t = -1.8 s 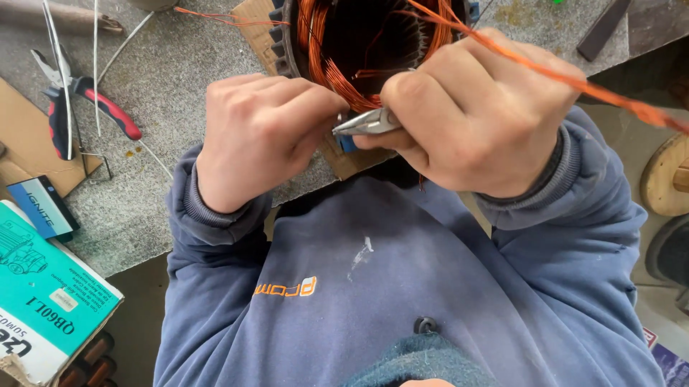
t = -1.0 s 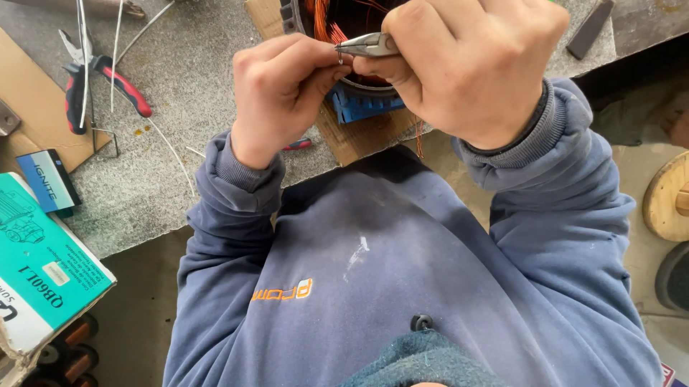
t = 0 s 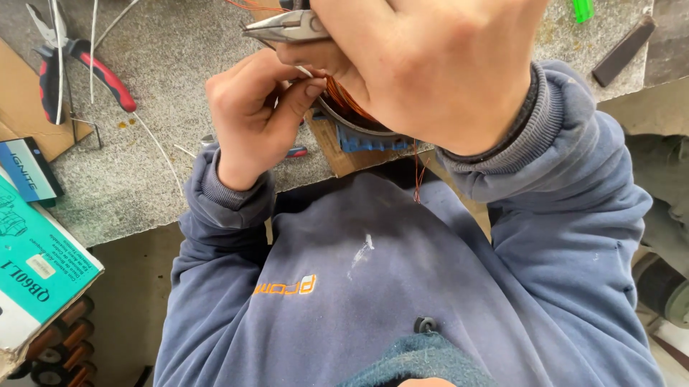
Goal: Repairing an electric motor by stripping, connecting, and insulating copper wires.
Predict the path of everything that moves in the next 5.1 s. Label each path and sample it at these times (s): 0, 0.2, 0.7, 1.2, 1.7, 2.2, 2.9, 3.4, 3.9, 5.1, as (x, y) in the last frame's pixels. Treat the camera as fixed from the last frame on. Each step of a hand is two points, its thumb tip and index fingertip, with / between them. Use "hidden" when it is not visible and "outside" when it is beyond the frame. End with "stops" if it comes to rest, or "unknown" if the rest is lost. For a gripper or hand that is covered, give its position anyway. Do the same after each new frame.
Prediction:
needle-nose pliers: (299, 26) (298, 44) (317, 69) (309, 62) (362, 42) (503, 27) hidden hidden hidden hidden
thin white insulating sleeve: (305, 72) (309, 86) (314, 77) (320, 68) (325, 58) (356, 51) (345, 43) (376, 53) (373, 63) (368, 62)
twisted copper wire lead: (593, 22) (593, 22) (593, 22) (520, 34) (460, 45) (410, 54) (378, 31) (358, 59) (402, 36) hidden
left hand: (317, 78)/(306, 76) (319, 90)/(316, 78) (310, 97)/(319, 86) (305, 85)/(311, 82) (322, 61)/(314, 57) (305, 56)/(337, 28) (296, 64)/(325, 42) (310, 74)/(333, 56) (334, 77)/(339, 68) (318, 80)/(339, 58)
right hand: (339, 35)/outside (350, 49)/(355, 31) (333, 86)/(366, 46) (334, 75)/(361, 39) (395, 41)/outside (494, 41)/(500, 24) (426, 33)/(435, 11) (407, 51)/(398, 45) (394, 88)/(393, 56) (381, 68)/(390, 59)

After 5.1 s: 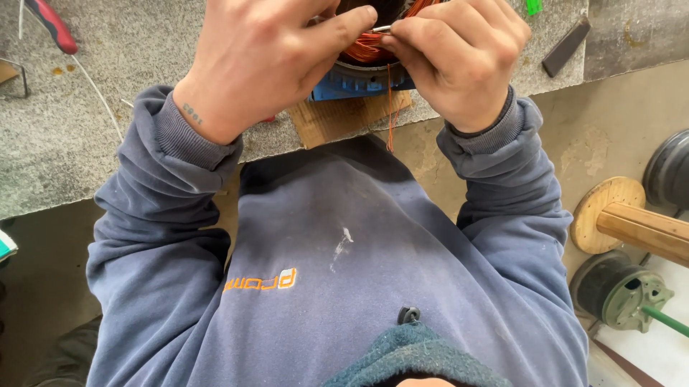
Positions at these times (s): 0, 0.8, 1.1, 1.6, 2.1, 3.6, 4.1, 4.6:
blue motor housing with copper windings: (366, 54) (366, 54) (366, 54) (366, 54) (366, 54) (366, 54) (366, 54) (364, 28)
thin white insulating sleeve: (382, 29) hidden hidden (378, 65) (382, 63) (429, 18) (415, 19) outside
thin white insulating sleeve: hidden hidden hidden hidden (348, 57) hidden hidden (306, 26)
left hand: (325, 37)/(357, 16) (332, 47)/(351, 30) (330, 48)/(361, 26) (330, 68)/(337, 58) (323, 61)/(327, 53) (292, 11)/(307, 14) (318, 29)/(307, 23) (238, 63)/(216, 39)
right hand: (394, 39)/(408, 31) (394, 45)/(390, 34) (390, 52)/(393, 40) (394, 61)/(393, 51) (390, 62)/(396, 52) (455, 8)/(449, 6) (428, 15)/(432, 8) (456, 73)/(492, 1)

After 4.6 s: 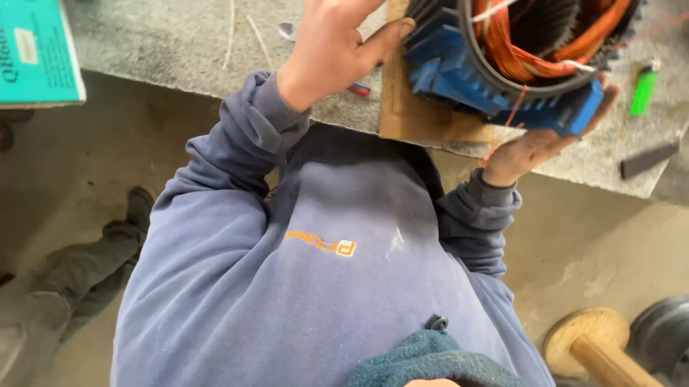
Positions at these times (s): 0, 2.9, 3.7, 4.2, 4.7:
blue motor housing with copper windings: (511, 54) (446, 56) stops
red and blue side cutters: (353, 87) (353, 87) (353, 87) (282, 52) (307, 61)
long thick white insulating sleeve: hidden hidden hidden (230, 37) (224, 22)
left hand: (398, 27)/outside outside (303, 135)/(313, 97) (250, 66)/(256, 70) (254, 66)/(259, 55)
right hand: (554, 133)/(610, 93) (518, 114)/(530, 107) (311, 140)/(315, 122) (304, 85)/(318, 41) (319, 115)/(314, 82)

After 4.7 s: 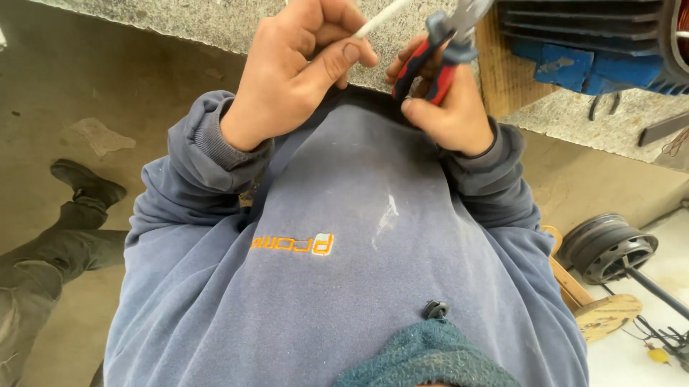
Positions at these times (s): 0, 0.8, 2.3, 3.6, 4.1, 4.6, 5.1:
red and blue side cutters: (444, 52) (394, 61) (492, 20) (657, 96) stops
long thick white insulating sleeve: (379, 19) (387, 37) outside outside stops
left hand: (354, 46)/(361, 26) (364, 55)/(352, 56) (452, 20)/outside outside outside outside outside
right hand: (415, 106)/(413, 56) (402, 91)/(407, 21) (427, 71)/(487, 5) outside unknown

